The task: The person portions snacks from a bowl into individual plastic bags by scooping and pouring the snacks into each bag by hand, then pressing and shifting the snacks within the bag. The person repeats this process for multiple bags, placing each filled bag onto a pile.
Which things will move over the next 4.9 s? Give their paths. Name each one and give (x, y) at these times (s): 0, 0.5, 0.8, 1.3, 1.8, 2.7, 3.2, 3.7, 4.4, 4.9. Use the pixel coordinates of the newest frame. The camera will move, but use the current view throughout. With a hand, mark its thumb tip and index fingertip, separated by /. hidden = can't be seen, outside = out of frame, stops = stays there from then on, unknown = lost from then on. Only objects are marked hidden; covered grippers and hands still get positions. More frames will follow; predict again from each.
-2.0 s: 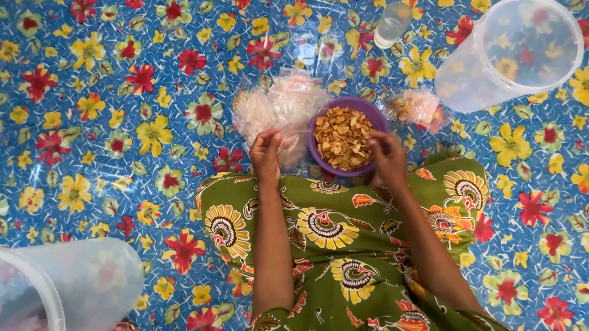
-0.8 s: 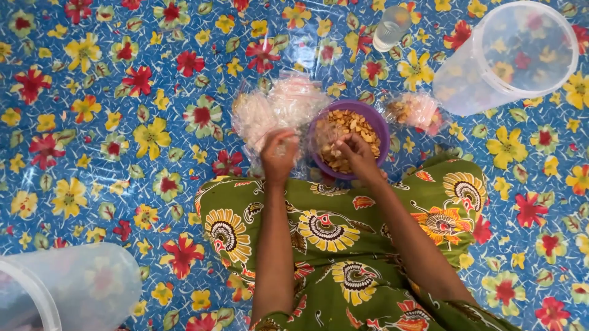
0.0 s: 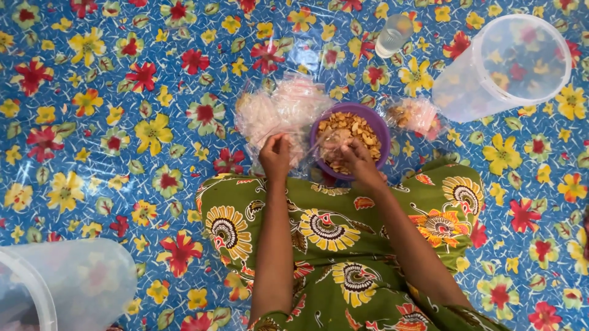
small clear plastic bag: (331, 143) (338, 134) (338, 135) (363, 146) (351, 150) (352, 160) (359, 159) stops
left hand: (286, 140)/(285, 136) (315, 148)/(299, 125) (307, 146)/(293, 125) (279, 148)/(263, 136) (338, 146)/(339, 139) (360, 159)/(358, 153) (353, 157)/(355, 153) (359, 159)/(359, 154) (352, 164)/(343, 144) (363, 168)/(357, 151)
right hand: (344, 147)/(345, 146) (352, 137)/(354, 137) (352, 142)/(353, 142) (371, 150)/(371, 147) (368, 152)/(367, 147) (357, 163)/(354, 160) (364, 156)/(365, 152) (367, 164)/(361, 161) (376, 173)/(373, 168) (371, 172)/(363, 167)

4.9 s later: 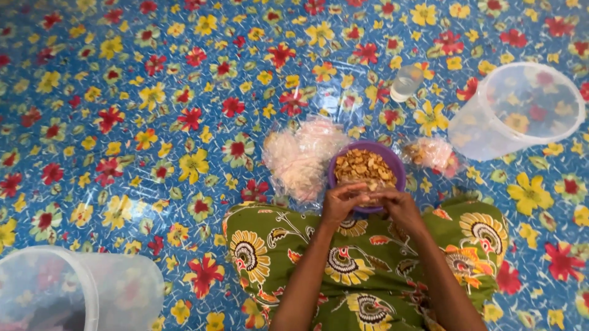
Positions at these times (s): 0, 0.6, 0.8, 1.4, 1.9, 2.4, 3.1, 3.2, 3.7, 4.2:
small clear plastic bag: (371, 189) (367, 192) (359, 187) (348, 181) (348, 182) (348, 179) (349, 180) (349, 179) (353, 182) (358, 187)
left hand: (370, 198)/(364, 181) (362, 200)/(359, 192) (353, 189)/(349, 183) (345, 183)/(341, 178) (345, 182)/(340, 178) (345, 181)/(341, 177) (345, 182)/(340, 178) (345, 182)/(341, 178) (347, 185)/(343, 181) (356, 191)/(352, 186)
right hand: (380, 203)/(372, 198) (377, 199)/(370, 196) (380, 193)/(372, 186) (373, 200)/(377, 182) (369, 202)/(370, 183) (382, 215)/(382, 217) (377, 226)/(374, 220) (381, 225)/(376, 221) (386, 204)/(380, 182) (383, 197)/(376, 182)

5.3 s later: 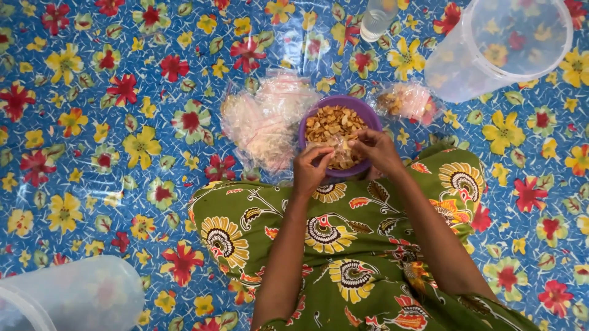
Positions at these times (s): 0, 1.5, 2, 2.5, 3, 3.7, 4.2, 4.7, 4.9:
left hand: (334, 154)/(333, 150) (338, 159)/(329, 137) (338, 156)/(326, 135) (335, 151)/(325, 132) (327, 148)/(315, 128) (329, 152)/(319, 134) (331, 158)/(321, 137) stops
right hand: (351, 145)/(353, 139) (341, 150)/(342, 144) (339, 143)/(338, 137) (335, 154)/(333, 144) (339, 153)/(338, 144) (342, 148)/(341, 144) (340, 145)/(338, 137) (339, 148)/(338, 139) (338, 150)/(336, 141)

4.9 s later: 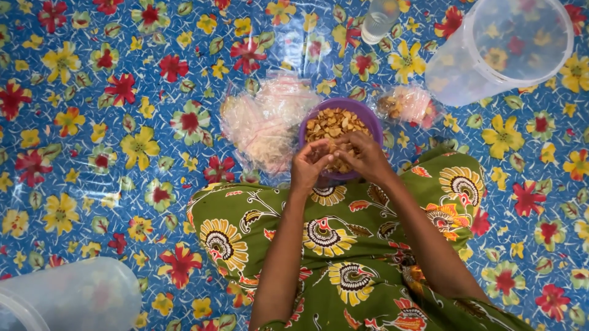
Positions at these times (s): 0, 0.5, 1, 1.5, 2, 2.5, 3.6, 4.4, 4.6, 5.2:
small clear plastic bag: (337, 157) (336, 159) (334, 163) (334, 165) (336, 162) (335, 160) (341, 154) (402, 106) stops
left hand: (333, 158)/(325, 140) (328, 153)/(328, 146) (328, 155)/(328, 149) (329, 157)/(328, 152) (329, 154)/(329, 150) (327, 151)/(330, 152) (333, 161)/(326, 148) (318, 149)/(315, 143) (318, 149)/(316, 143) (253, 147)/(249, 140)
right hand: (339, 152)/(338, 143) (340, 156)/(340, 151) (338, 157)/(339, 154) (338, 157)/(338, 153) (340, 155)/(339, 152) (339, 155)/(342, 155) (352, 148)/(352, 147) (414, 123)/(419, 113) (404, 133)/(408, 123) (351, 154)/(350, 148)

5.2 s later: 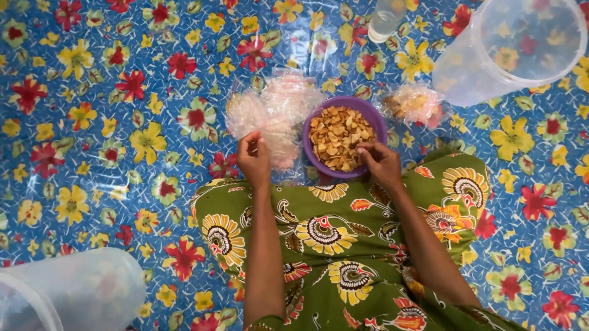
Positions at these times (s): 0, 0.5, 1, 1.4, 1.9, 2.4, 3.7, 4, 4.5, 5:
small clear plastic bag: hidden hidden (287, 149) (342, 149) (341, 151) (339, 160) (341, 155) (342, 153) (349, 148) (345, 150)
left hand: (262, 141)/(258, 133) (282, 148)/(263, 129) (286, 140)/(280, 139) (330, 155)/(328, 142) (331, 156)/(327, 138) (329, 149)/(334, 153) (338, 161)/(327, 136) (338, 161)/(330, 137) (317, 144)/(304, 131) (342, 159)/(339, 154)
right hand: (360, 151)/(359, 144) (354, 154)/(354, 150) (353, 153)/(355, 153) (365, 144)/(357, 142) (363, 148)/(359, 144) (357, 156)/(353, 157) (358, 156)/(353, 154) (363, 151)/(358, 147) (363, 148)/(362, 143) (351, 157)/(352, 154)

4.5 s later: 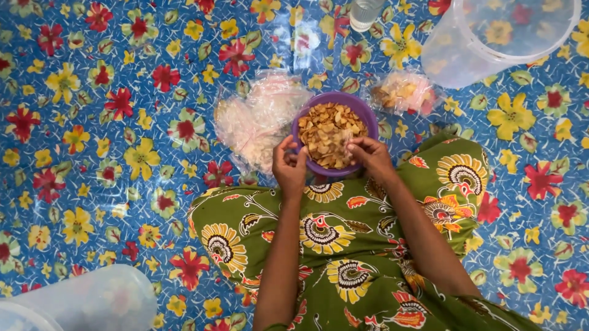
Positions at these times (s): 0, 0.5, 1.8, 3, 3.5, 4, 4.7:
small clear plastic bag: (337, 147) (332, 150) (328, 157) (335, 157) (310, 144) (311, 146) (315, 148)
left hand: (303, 147)/(288, 135) (330, 160)/(326, 155) (322, 157)/(322, 155) (331, 163)/(326, 153) (308, 149)/(301, 140) (308, 150)/(301, 141) (314, 152)/(307, 142)
right hand: (351, 146)/(350, 140) (339, 157)/(339, 153) (342, 156)/(332, 155) (346, 161)/(340, 152) (349, 153)/(344, 145) (339, 158)/(340, 145) (336, 160)/(337, 149)

